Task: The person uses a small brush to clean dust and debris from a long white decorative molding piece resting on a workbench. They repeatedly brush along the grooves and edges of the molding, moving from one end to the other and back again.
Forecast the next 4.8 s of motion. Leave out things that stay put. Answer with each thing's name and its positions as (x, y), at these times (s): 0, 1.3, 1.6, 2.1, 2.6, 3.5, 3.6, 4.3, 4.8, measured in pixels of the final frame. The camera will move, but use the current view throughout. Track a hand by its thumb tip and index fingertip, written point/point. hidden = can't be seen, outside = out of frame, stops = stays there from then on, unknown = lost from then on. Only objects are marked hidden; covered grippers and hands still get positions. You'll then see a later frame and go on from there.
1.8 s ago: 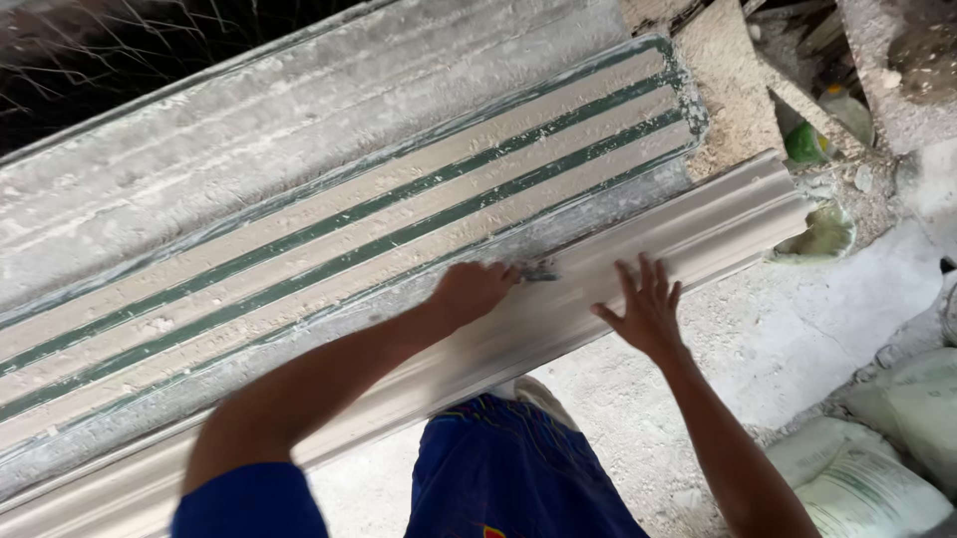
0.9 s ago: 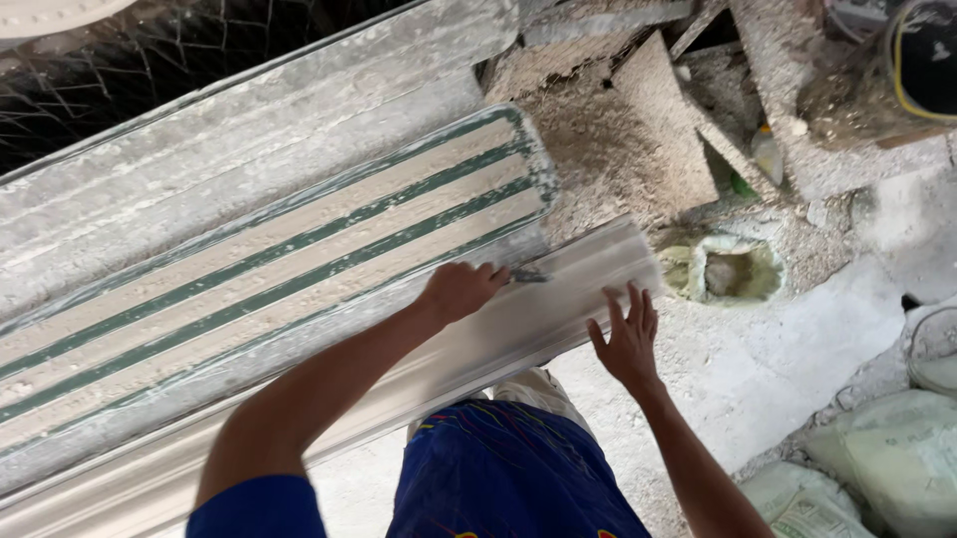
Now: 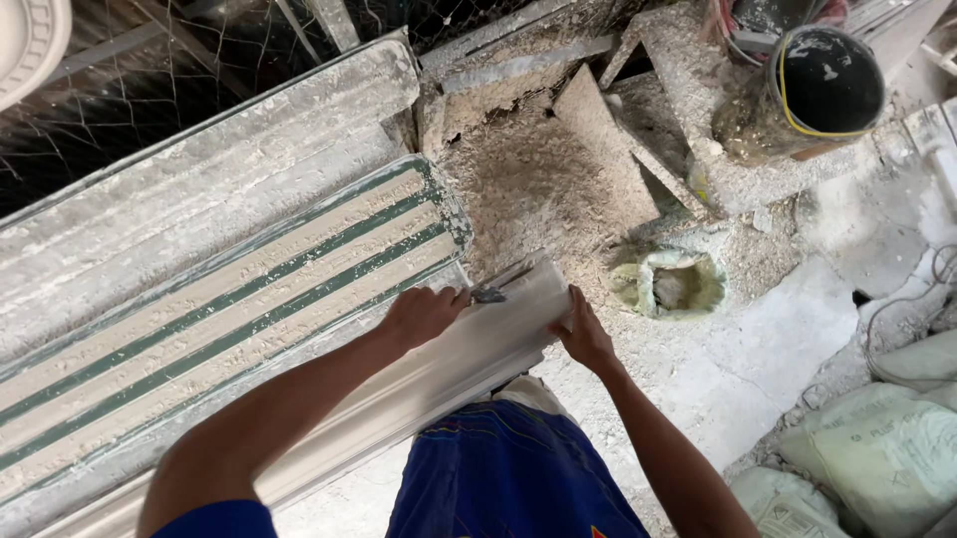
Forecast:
small metal scraper knife: (477, 296) (666, 328) (624, 323) (611, 310) (626, 301) (625, 291) (644, 296) (647, 292) (604, 285)
left hand: (453, 302)/(468, 287) (511, 309)/(497, 290) (506, 312)/(492, 294) (506, 313)/(491, 294) (510, 315)/(495, 292) stops
right hand: (548, 325)/(576, 283) (685, 348)/(672, 332) (646, 338)/(635, 324) (627, 325)/(618, 312) (632, 309)/(622, 297) (646, 307)/(633, 301) (647, 305)/(635, 300) (646, 298)/(636, 296) (633, 297)/(623, 296)

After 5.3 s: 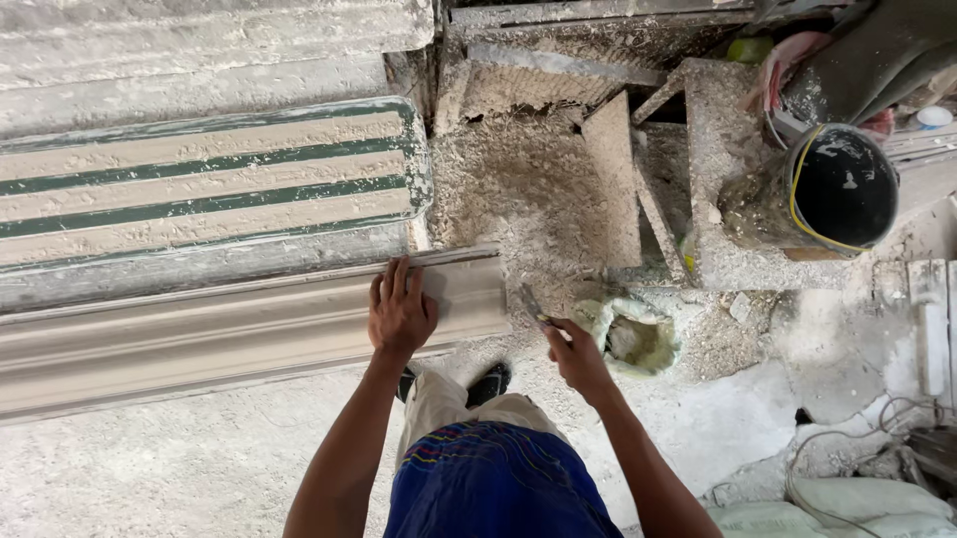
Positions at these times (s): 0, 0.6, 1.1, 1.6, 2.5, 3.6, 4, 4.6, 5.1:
small metal scraper knife: (540, 315) (520, 303) (501, 280) (529, 305) (533, 285) (551, 318) (516, 346) (573, 349) (544, 370)
right hand: (540, 327)/(534, 321) (523, 324)/(527, 310) (499, 304)/(508, 291) (539, 315)/(537, 305) (537, 310)/(530, 304) (530, 353)/(520, 359) (518, 362)/(511, 375) (576, 373)/(574, 357) (554, 378)/(553, 363)

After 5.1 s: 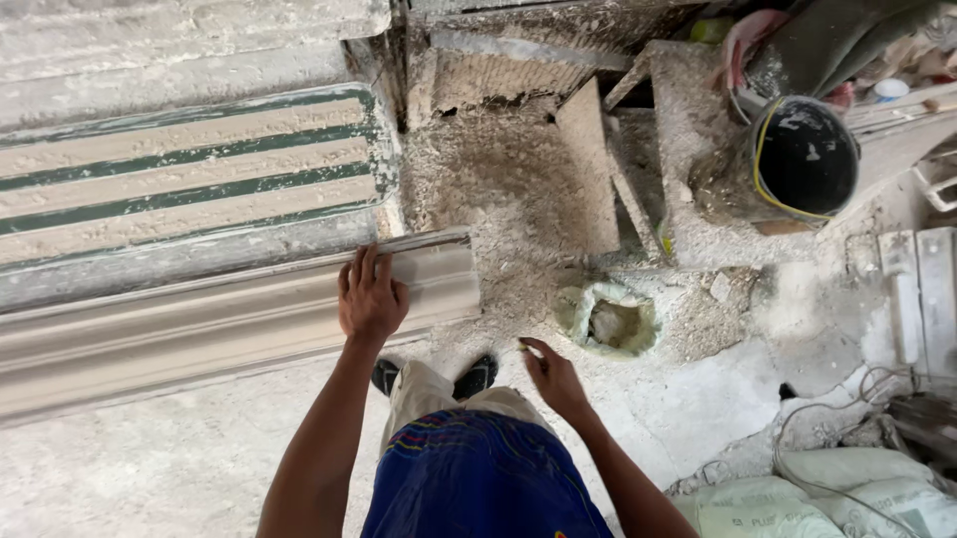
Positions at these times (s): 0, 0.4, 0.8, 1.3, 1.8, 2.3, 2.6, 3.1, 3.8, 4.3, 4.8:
small metal scraper knife: (522, 347) (519, 319) (508, 287) (498, 280) (402, 265) (419, 261) (431, 265) (341, 319) (206, 508) outside outside
left hand: (396, 279)/(390, 252) (394, 279)/(387, 252) (396, 280)/(387, 253) (397, 280)/(386, 253) (428, 284)/(415, 261) (409, 285)/(410, 268) (427, 291)/(420, 272) (341, 341)/(341, 320) (239, 510)/(211, 509) outside outside
right hand: (532, 354)/(530, 339) (522, 332)/(520, 318) (512, 299)/(511, 286) (497, 292)/(499, 273) (436, 301)/(428, 279) (451, 241)/(466, 246) (448, 250)/(456, 251) (515, 247)/(524, 267) (229, 387)/(233, 379) (42, 527)/(42, 519) outside

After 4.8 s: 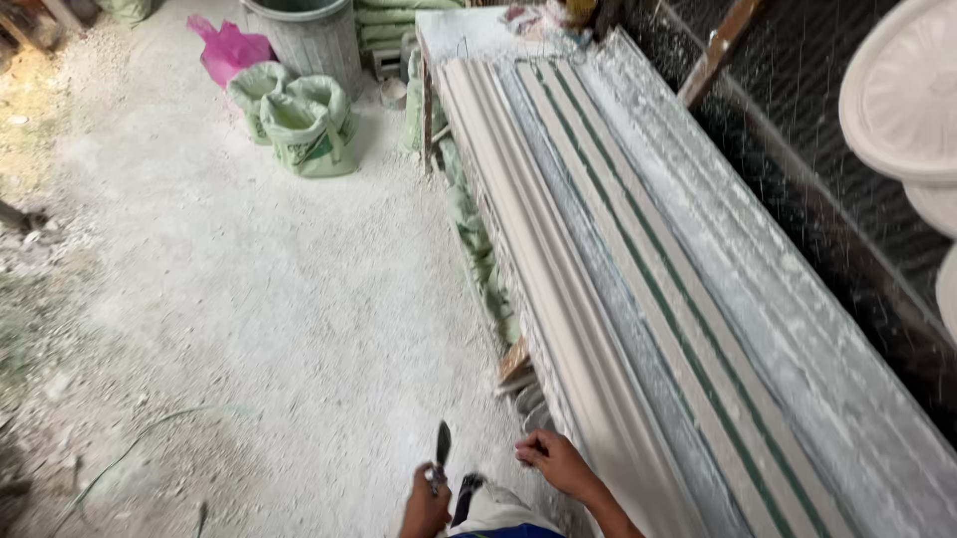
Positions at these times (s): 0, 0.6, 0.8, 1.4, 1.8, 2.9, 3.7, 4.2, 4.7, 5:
small metal scraper knife: (440, 457) (432, 146) (427, 69) (441, 52) (439, 40) (433, 41) (429, 59) (448, 101) (453, 131) (454, 136)
left hand: (445, 476)/(428, 454) (435, 157)/(428, 140) (429, 87)/(424, 65) (447, 72)/(440, 56) (442, 54)/(437, 36) (431, 50)/(429, 38) (414, 51)/(422, 60) (432, 93)/(441, 99) (434, 122)/(441, 131) (437, 125)/(444, 136)
right hand: (520, 448)/(520, 450) (487, 173)/(492, 161) (470, 139)/(478, 124) (471, 123)/(481, 112) (471, 117)/(481, 105) (475, 124)/(485, 109) (455, 192)/(482, 187) (455, 197)/(479, 193) (451, 202)/(476, 199) (438, 217)/(462, 219)

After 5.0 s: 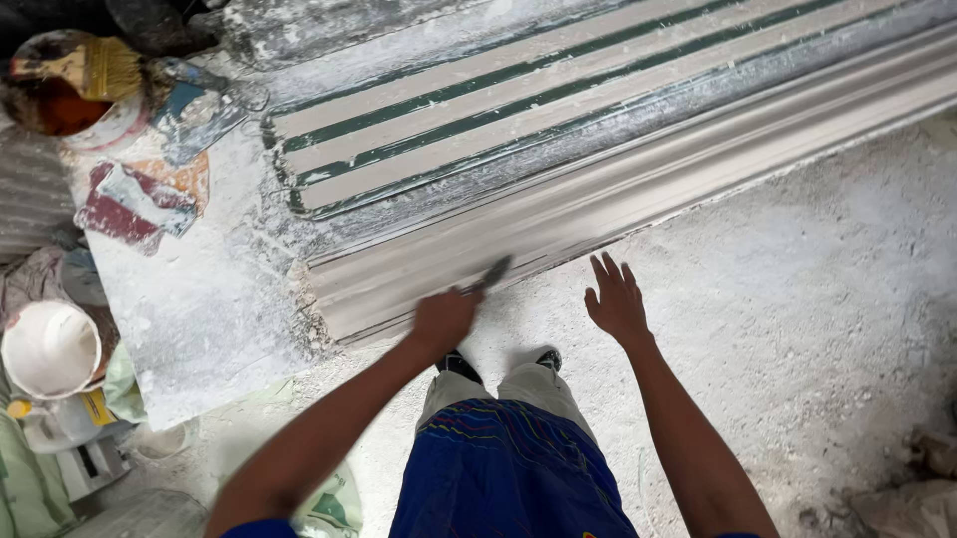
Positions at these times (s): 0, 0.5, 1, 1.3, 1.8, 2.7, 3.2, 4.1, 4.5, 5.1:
small metal scraper knife: (486, 279) (625, 234) (544, 262) (685, 213) (691, 198) (782, 170) (697, 203) (852, 148) (900, 132) (921, 123)
left hand: (471, 307)/(480, 296) (614, 255)/(617, 251) (530, 287)/(538, 268) (678, 239)/(679, 228) (683, 223)/(685, 213) (766, 199)/(766, 194) (696, 231)/(695, 219) (841, 177)/(840, 168) (886, 159)/(883, 160) (916, 145)/(904, 143)
right hand: (589, 292)/(594, 259) (617, 307)/(622, 293) (703, 279)/(708, 259) (751, 220)/(757, 194) (751, 208)/(763, 179) (797, 206)/(792, 205) (860, 161)/(881, 129) (908, 144)/(920, 119) outside outside

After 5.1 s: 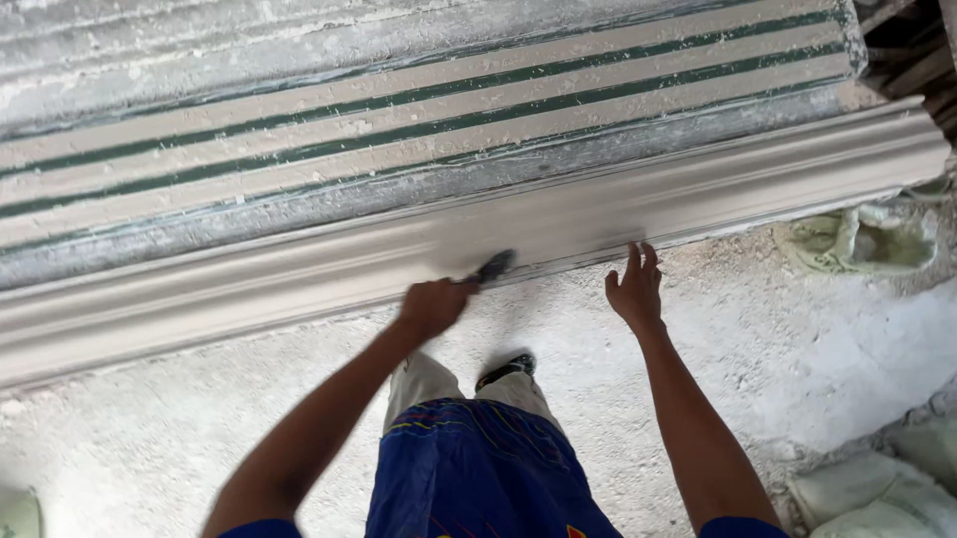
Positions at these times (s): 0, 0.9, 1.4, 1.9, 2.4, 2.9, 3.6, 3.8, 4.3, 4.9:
small metal scraper knife: (484, 273) (516, 263) (557, 268) (731, 218) (621, 245) (748, 213) (861, 190) (850, 192) (848, 188) (943, 177)
left hand: (465, 298)/(472, 291) (498, 293)/(510, 282) (540, 296)/(544, 290) (710, 245)/(710, 240) (608, 268)/(612, 260) (742, 233)/(732, 235) (847, 218)/(841, 215) (840, 215)/(837, 212) (840, 213)/(839, 206) (930, 200)/(920, 199)
right hand: (613, 275)/(634, 243) (630, 274)/(650, 238) (645, 273)/(662, 242) (746, 235)/(767, 211) (762, 230)/(789, 197) (793, 247)/(822, 219) (877, 221)/(880, 210) (887, 210)/(863, 206) (895, 224)/(859, 229) (920, 224)/(886, 226)

